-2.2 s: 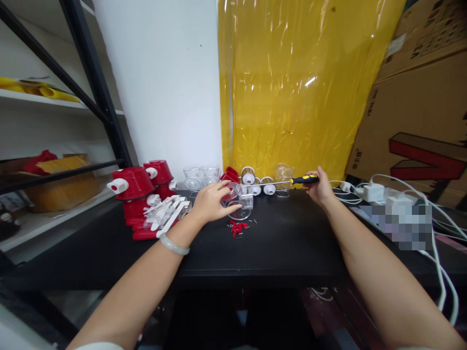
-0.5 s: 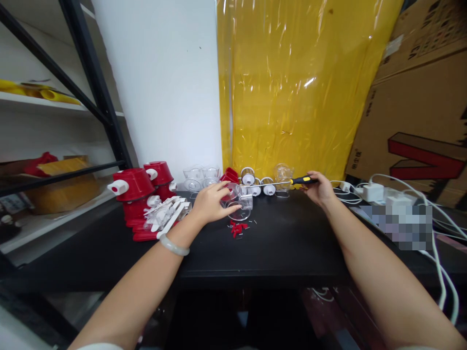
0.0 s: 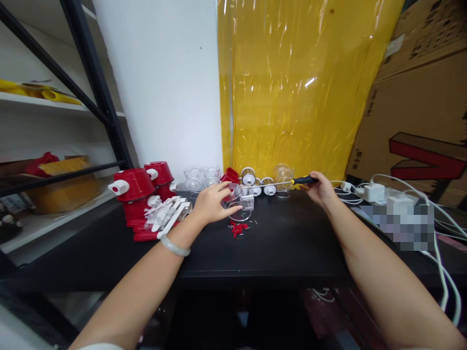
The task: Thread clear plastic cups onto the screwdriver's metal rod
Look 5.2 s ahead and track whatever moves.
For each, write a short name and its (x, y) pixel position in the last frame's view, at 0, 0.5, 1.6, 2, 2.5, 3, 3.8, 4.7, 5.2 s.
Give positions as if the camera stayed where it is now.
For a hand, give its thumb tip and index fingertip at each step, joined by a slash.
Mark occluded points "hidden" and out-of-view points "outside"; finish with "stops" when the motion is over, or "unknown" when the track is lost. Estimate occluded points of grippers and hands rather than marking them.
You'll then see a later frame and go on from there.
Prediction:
right hand: (309, 173)/(313, 175) (308, 173)/(311, 176) (311, 170)/(309, 176) (308, 172)/(310, 176) (306, 173)/(308, 176) (309, 171)/(308, 176) (301, 171)/(305, 179) stops

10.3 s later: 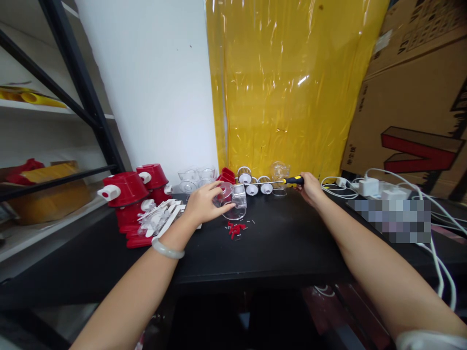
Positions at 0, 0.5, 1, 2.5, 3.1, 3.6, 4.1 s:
black and yellow screwdriver: (285, 181) (287, 180) hidden (288, 194) stops
clear plastic cup-shaped housing: (232, 199) (230, 198) (223, 185) (225, 192) stops
left hand: (232, 205)/(223, 198) (231, 204)/(222, 198) (225, 191)/(216, 192) (221, 186)/(205, 180) (251, 224)/(251, 220) (248, 223)/(246, 219) (222, 188)/(210, 172)

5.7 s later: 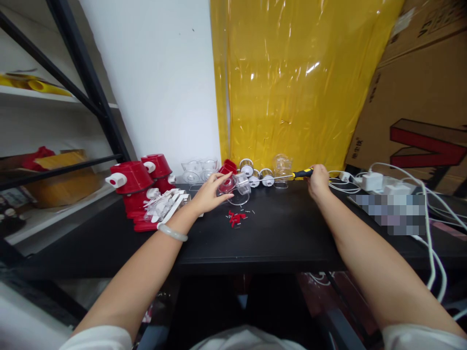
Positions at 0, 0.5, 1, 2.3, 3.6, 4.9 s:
left hand: (232, 195)/(233, 174) (234, 197)/(235, 175) (233, 196)/(234, 175) (232, 195)/(233, 173) (233, 196)/(234, 174) (235, 191)/(242, 182)

